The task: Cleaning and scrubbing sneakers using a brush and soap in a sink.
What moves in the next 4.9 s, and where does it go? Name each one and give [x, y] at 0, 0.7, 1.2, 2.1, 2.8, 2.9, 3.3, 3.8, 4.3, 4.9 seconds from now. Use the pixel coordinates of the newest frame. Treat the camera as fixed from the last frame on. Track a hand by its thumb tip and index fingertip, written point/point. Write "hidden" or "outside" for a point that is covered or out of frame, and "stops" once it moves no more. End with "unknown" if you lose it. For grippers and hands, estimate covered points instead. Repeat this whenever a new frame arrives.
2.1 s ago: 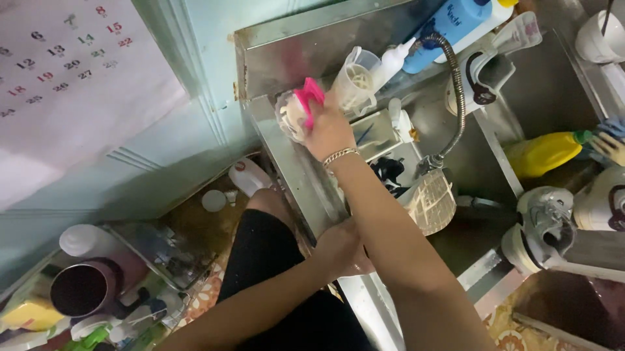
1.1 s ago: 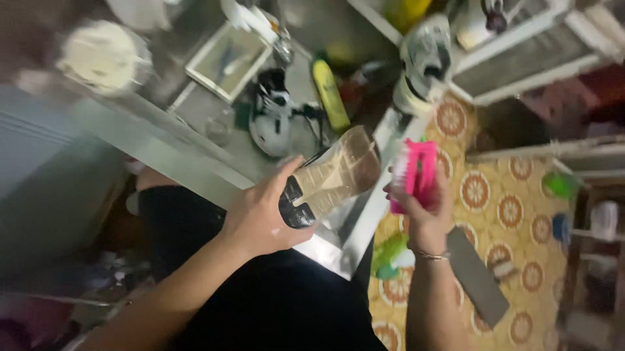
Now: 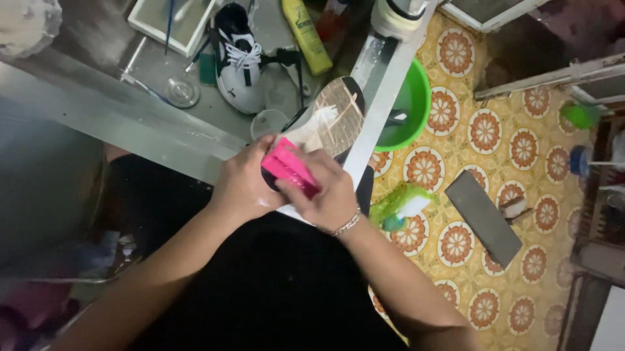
pink scrub brush: [290, 167] [336, 140] [306, 172] [319, 167] [348, 152] [316, 173] [316, 181] [307, 179] [335, 158] [336, 152]
right hand: [293, 174]/[303, 148] [319, 158]/[333, 141] [308, 180]/[322, 152] [314, 176]/[324, 159] [327, 168]/[338, 157] [313, 184]/[325, 169] [314, 191]/[322, 172] [306, 192]/[318, 178] [318, 177]/[324, 162] [317, 174]/[324, 163]

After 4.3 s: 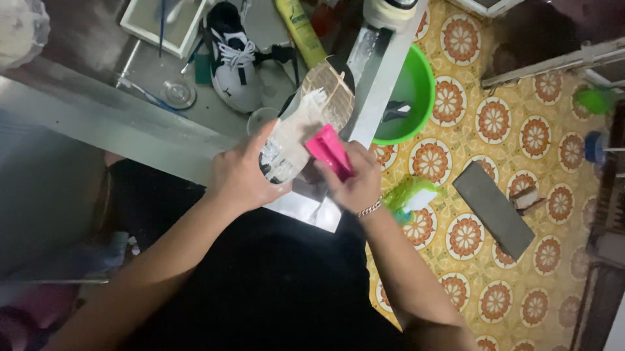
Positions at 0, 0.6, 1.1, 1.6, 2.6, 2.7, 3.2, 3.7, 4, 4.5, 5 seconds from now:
pink scrub brush: [329, 152] [331, 146] [309, 158] [289, 179] [309, 148] [361, 116] [325, 138] [356, 104] [352, 107] [344, 113] [312, 120]
sneaker with tan and black sole: [305, 122] [302, 122] [306, 120] [309, 121] [304, 133] [301, 139] [299, 139] [297, 135] [294, 135] [294, 137] [294, 143]
left hand: [287, 185]/[271, 118] [285, 183]/[270, 118] [285, 186]/[271, 120] [287, 182]/[270, 118] [281, 188]/[271, 129] [277, 189]/[274, 129] [274, 189]/[270, 129] stops
right hand: [313, 172]/[318, 157] [312, 169]/[318, 158] [300, 176]/[310, 149] [288, 187]/[302, 167] [302, 160]/[317, 145] [336, 129]/[352, 127] [322, 144]/[335, 126] [343, 127]/[353, 107] [340, 129]/[349, 106] [332, 125]/[343, 106] [314, 128]/[324, 106]

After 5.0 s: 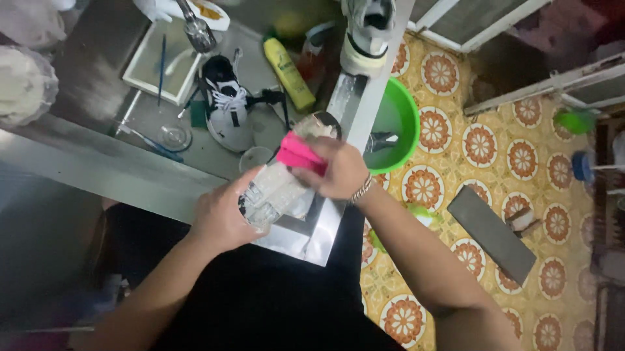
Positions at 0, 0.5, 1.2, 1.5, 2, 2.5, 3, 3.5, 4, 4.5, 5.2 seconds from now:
pink scrub brush: [301, 154] [325, 113] [300, 147] [303, 147] [321, 113] [306, 144] [327, 117] [333, 126] [325, 166] [346, 152] [322, 171]
sneaker with tan and black sole: [285, 175] [289, 169] [283, 176] [283, 176] [288, 170] [284, 174] [285, 170] [286, 169] [285, 168] [285, 161] [285, 160]
right hand: [303, 161]/[312, 140] [312, 135]/[322, 120] [303, 157]/[303, 129] [305, 159]/[304, 130] [314, 141]/[320, 122] [308, 160]/[308, 130] [319, 138]/[333, 125] [323, 141]/[332, 119] [318, 176]/[329, 163] [325, 167]/[335, 163] [309, 189]/[318, 176]

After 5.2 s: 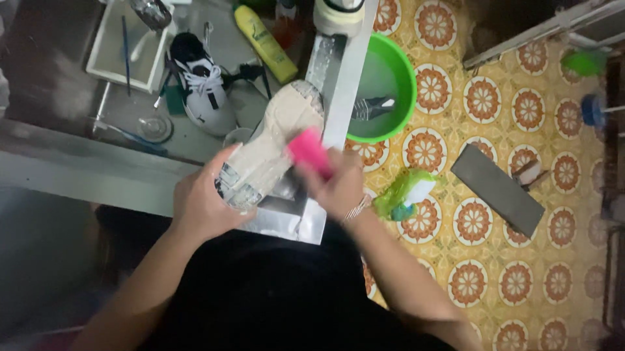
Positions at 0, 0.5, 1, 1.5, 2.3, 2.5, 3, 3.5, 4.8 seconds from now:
pink scrub brush: [310, 153] [312, 158] [275, 196] [306, 154] [260, 135] [243, 150] [267, 113] [260, 135] [193, 145]
sneaker with tan and black sole: [270, 145] [271, 148] [276, 140] [275, 138] [107, 169] [101, 195] [127, 192] [188, 138] [177, 140]
left hand: [255, 205]/[236, 144] [255, 209]/[238, 143] [258, 204]/[238, 143] [261, 208]/[240, 142] [120, 213]/[37, 141] [108, 248]/[53, 158] [119, 239]/[131, 142] [155, 161]/[212, 71] [193, 101]/[178, 73]
right hand: [298, 174]/[306, 159] [303, 172]/[314, 158] [278, 200]/[288, 181] [290, 185]/[294, 166] [258, 153]/[265, 138] [249, 160]/[254, 151] [260, 122]/[262, 113] [251, 143]/[250, 114] [185, 147]/[200, 103]

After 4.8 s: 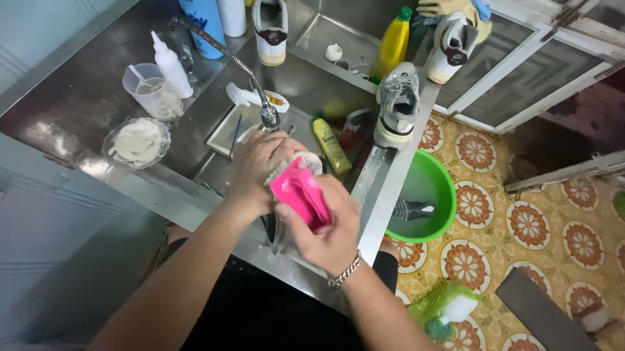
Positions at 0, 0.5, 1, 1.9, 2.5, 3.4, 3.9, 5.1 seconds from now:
pink scrub brush: [301, 193] [329, 167] [328, 179] [310, 198] [296, 213] [294, 211] [313, 203] [289, 207]
sneaker with tan and black sole: [283, 190] [289, 197] [286, 198] [283, 188] [276, 185] [277, 182] [277, 195] [248, 222]
left hand: [301, 167]/[299, 149] [299, 164]/[299, 156] [297, 158]/[296, 155] [291, 148]/[289, 151] [286, 159]/[279, 148] [282, 161]/[277, 150] [280, 164]/[271, 150] [243, 210]/[237, 187]
right hand: [295, 194]/[314, 168] [309, 181]/[324, 159] [308, 189]/[326, 165] [296, 204]/[313, 186] [286, 215]/[303, 198] [280, 220]/[296, 201] [297, 211]/[310, 196] [276, 220]/[292, 195]

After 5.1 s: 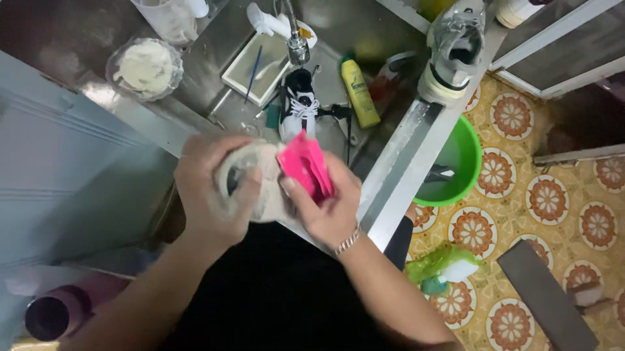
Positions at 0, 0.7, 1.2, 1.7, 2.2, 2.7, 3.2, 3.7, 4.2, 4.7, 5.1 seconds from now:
pink scrub brush: [306, 168] [301, 187] [308, 198] [300, 190] [308, 197] [292, 216] [301, 192] [261, 221] [289, 180] [294, 183] [309, 178]
sneaker with tan and black sole: [262, 182] [257, 203] [248, 213] [260, 214] [250, 215] [246, 219] [232, 242] [234, 247] [239, 243] stops
left hand: [257, 169]/[251, 140] [264, 196]/[251, 167] [243, 220]/[226, 187] [255, 238]/[238, 197] [235, 233]/[243, 199] [225, 238]/[235, 203] [179, 271]/[211, 232] [210, 280]/[222, 234] [213, 286]/[228, 228] [211, 287]/[229, 232] [198, 279]/[218, 237]
right hand: [291, 180]/[311, 154] [287, 206]/[296, 184] [297, 211]/[302, 195] [289, 206]/[293, 191] [298, 212]/[300, 194] [283, 229]/[290, 207] [287, 210]/[292, 187] [265, 225]/[267, 196] [277, 202]/[281, 178] [285, 201]/[290, 183] [293, 196]/[298, 179]

